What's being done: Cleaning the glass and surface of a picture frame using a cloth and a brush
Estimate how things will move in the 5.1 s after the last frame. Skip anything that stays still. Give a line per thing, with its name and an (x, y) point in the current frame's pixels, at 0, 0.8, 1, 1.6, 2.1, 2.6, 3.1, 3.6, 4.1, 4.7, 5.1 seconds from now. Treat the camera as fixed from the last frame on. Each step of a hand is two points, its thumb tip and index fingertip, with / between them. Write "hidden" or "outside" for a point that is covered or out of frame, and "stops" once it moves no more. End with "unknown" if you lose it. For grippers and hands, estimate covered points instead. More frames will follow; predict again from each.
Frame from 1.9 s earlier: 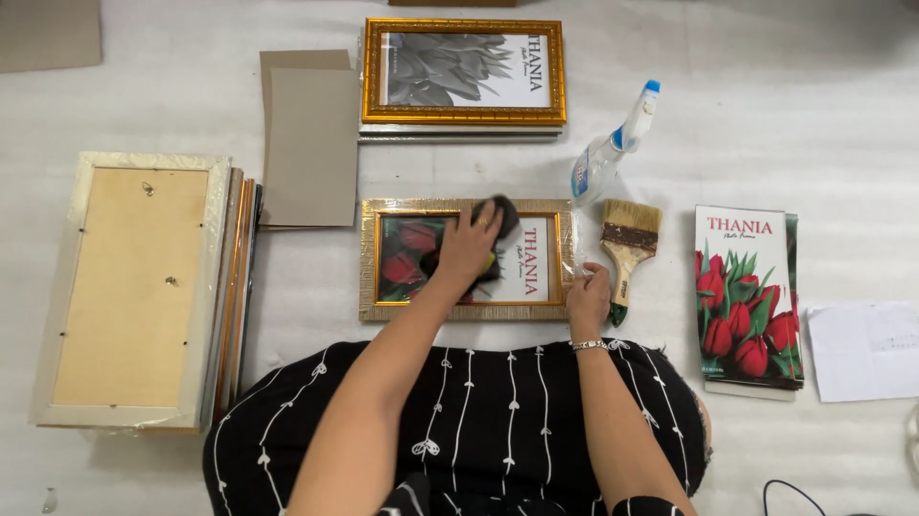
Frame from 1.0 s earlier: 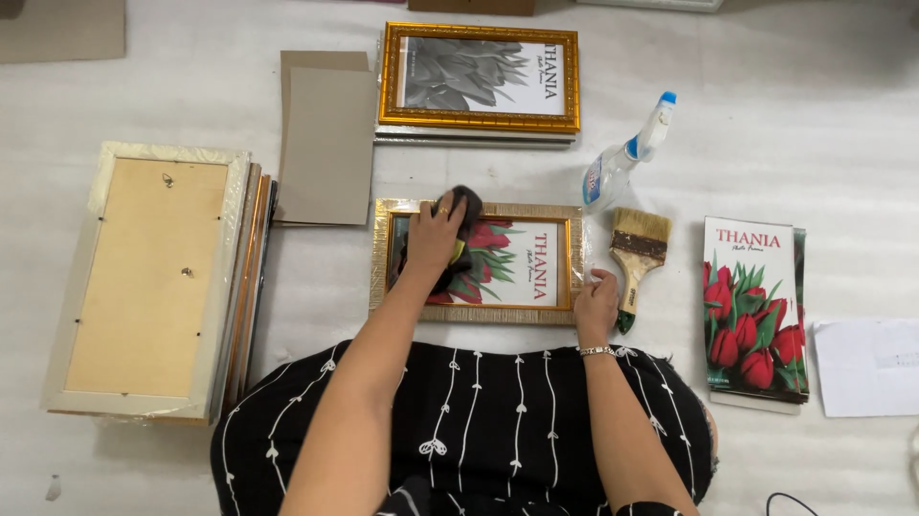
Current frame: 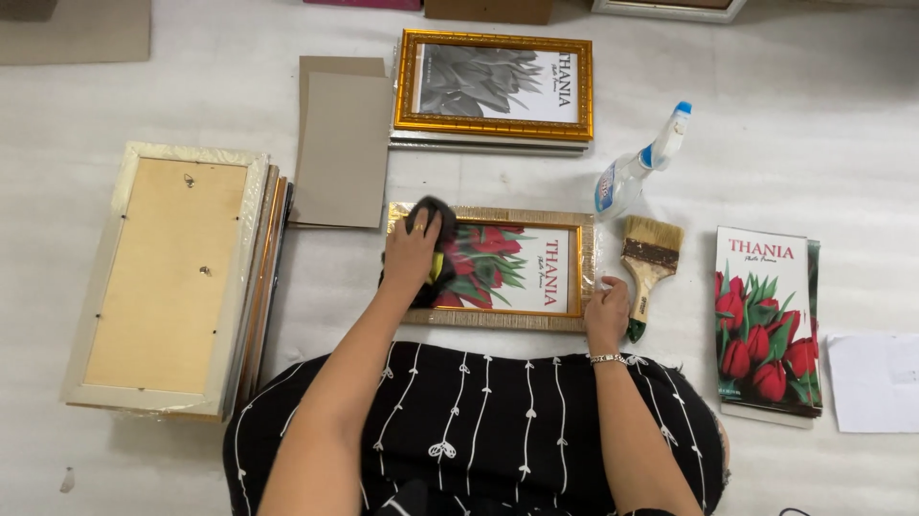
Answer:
black and yellow cloth: (427, 249) (418, 240) (463, 256) (503, 271) (456, 276) (549, 300) (422, 297) (558, 309) (399, 308) (546, 315) (468, 302)
left hand: (426, 241)/(438, 215) (419, 225)/(420, 200) (469, 221)/(454, 215) (512, 255)/(520, 240) (459, 262)/(462, 242) (560, 287)/(573, 273) (429, 284)/(434, 263) (575, 302)/(587, 281) (402, 305)/(417, 286) (558, 319)/(582, 300) (476, 301)/(492, 285)

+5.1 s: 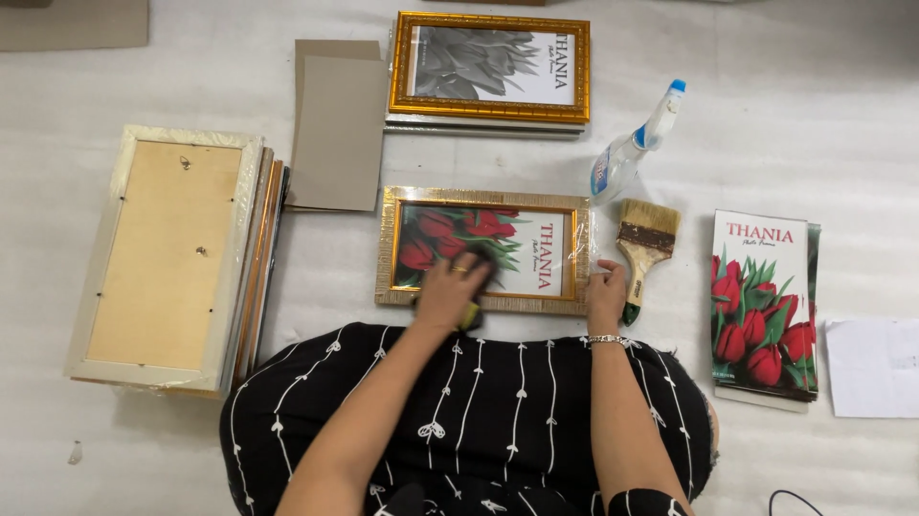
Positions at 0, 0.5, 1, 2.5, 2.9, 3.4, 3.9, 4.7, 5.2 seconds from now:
black and yellow cloth: (461, 287) (475, 270) (501, 271) (424, 239) (555, 251) (430, 267) (369, 285) (335, 279) (335, 279)
left hand: (469, 285)/(485, 269) (488, 280)/(498, 245) (512, 280)/(525, 247) (426, 219)/(427, 197) (574, 240)/(581, 219) (439, 255)/(450, 236) (364, 281)/(376, 261) (405, 281)/(388, 252) (418, 253)/(403, 255)

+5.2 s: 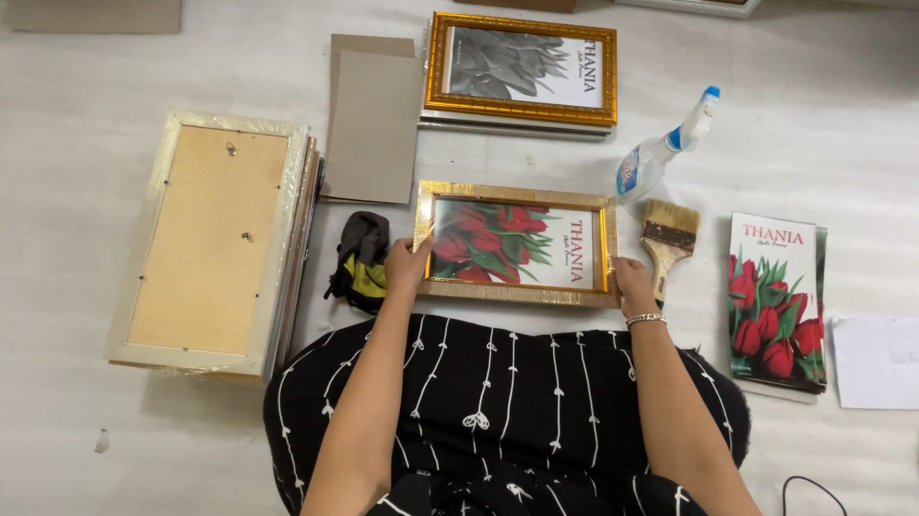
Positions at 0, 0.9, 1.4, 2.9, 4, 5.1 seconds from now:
beige and gold frame with red tulip picture: (515, 244) (498, 252) (343, 240) (205, 232) (184, 226) (184, 226)
ornate gold frame with grey tulip picture: (521, 69) (521, 69) (521, 69) (521, 69) (502, 46) (514, 211)
left hand: (435, 240)/(417, 242) (380, 258)/(385, 263) (231, 316)/(244, 314) (190, 347)/(173, 361) (422, 98)/(394, 78) (396, 226)/(394, 225)
right hand: (609, 259)/(614, 261) (621, 239)/(613, 248) (476, 181)/(479, 192) (369, 184)/(379, 166) (592, 100)/(605, 105) (619, 257)/(620, 263)

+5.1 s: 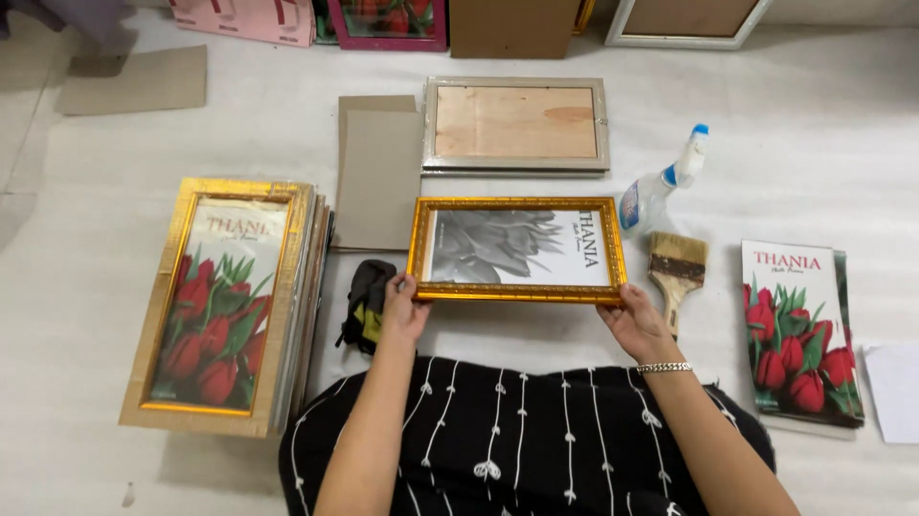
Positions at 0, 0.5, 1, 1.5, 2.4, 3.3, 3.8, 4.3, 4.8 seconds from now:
ornate gold frame with grey tulip picture: (517, 249) (517, 267) (511, 271) stops
wide paintbrush with wooden handle: (675, 277) (675, 277) (675, 277) (656, 255) (635, 280) (595, 257) (597, 287) (445, 278) (531, 282)
left hand: (405, 272)/(403, 271) (426, 295)/(418, 289) (437, 306)/(414, 294) (440, 306)/(410, 292) (422, 294)/(399, 272) (425, 275)/(389, 272) (422, 275)/(391, 270) (406, 271)/(393, 263) (406, 273)/(394, 265)
right hand: (626, 281)/(628, 286) (610, 305)/(617, 298) (603, 317)/(612, 310) (650, 310)/(668, 301) (616, 278)/(625, 268) (584, 251)/(599, 256) (583, 298)/(585, 281) (431, 293)/(438, 276) (521, 295)/(521, 283)

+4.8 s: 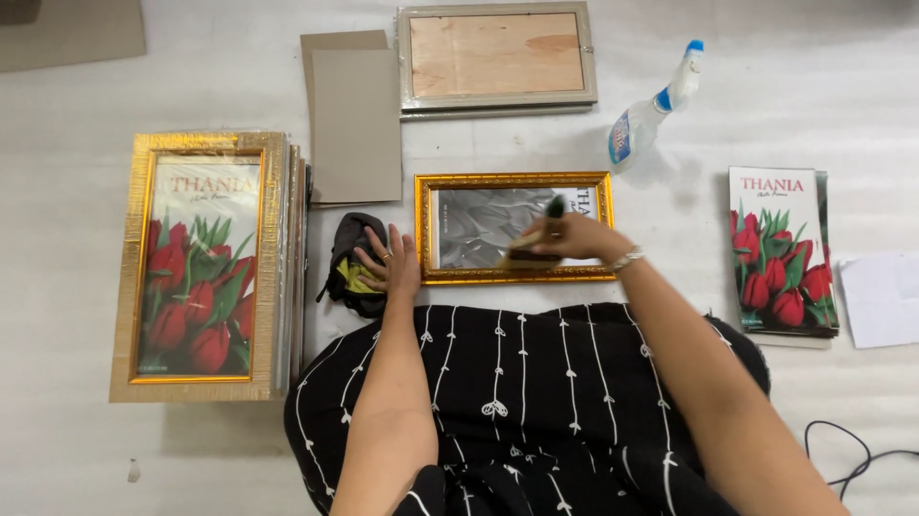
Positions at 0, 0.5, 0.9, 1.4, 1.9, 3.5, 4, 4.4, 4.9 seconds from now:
wide paintbrush with wooden handle: (540, 241) (541, 242) (464, 220) (469, 161) (439, 163) (584, 185) (507, 213) (556, 219) (572, 237)
right hand: (530, 255)/(528, 242) (539, 256)/(543, 249) (446, 213)/(457, 204) (454, 165)/(466, 151) (433, 177)/(430, 156) (579, 185)/(581, 169) (500, 208)/(508, 192) (545, 216)/(559, 202) (560, 232)/(577, 229)

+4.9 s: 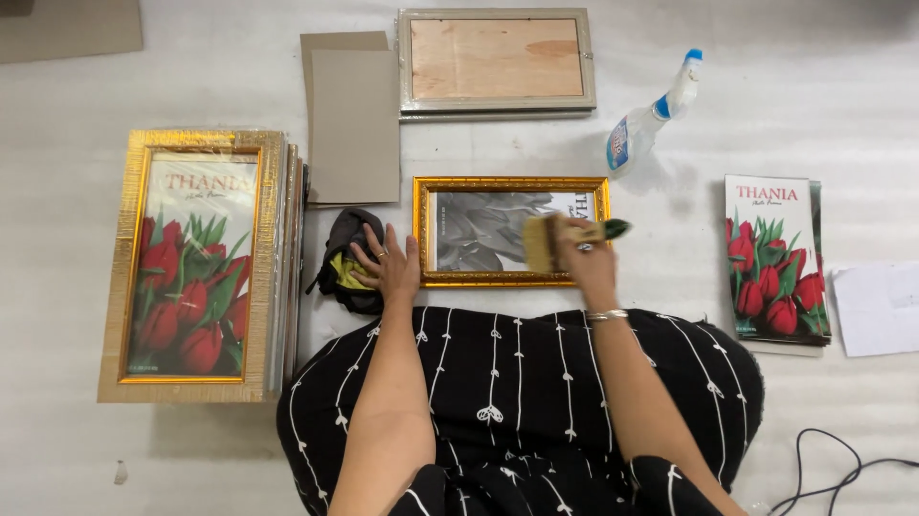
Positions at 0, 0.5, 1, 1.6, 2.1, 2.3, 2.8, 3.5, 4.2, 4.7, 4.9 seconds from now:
wide paintbrush with wooden handle: (564, 239) (453, 247) (633, 233) (611, 205) (595, 187) (624, 191) (605, 167) (535, 181) (474, 237) (454, 194) (452, 250)
left hand: (411, 235)/(388, 227) (409, 235)/(387, 226) (412, 235)/(388, 226) (424, 240)/(397, 223) (429, 247)/(407, 221) (426, 248)/(406, 222) (424, 247)/(405, 223) (425, 247)/(404, 223) (417, 237)/(401, 223) (411, 237)/(399, 223) (408, 236)/(398, 221)
right hand: (552, 234)/(569, 230) (449, 250)/(460, 227) (621, 229)/(628, 219) (598, 201)/(603, 189) (587, 196)/(595, 187) (613, 200)/(616, 188) (586, 178)/(596, 170) (530, 192)/(538, 184) (470, 231)/(464, 214) (448, 203)/(451, 187) (443, 254)/(438, 238)

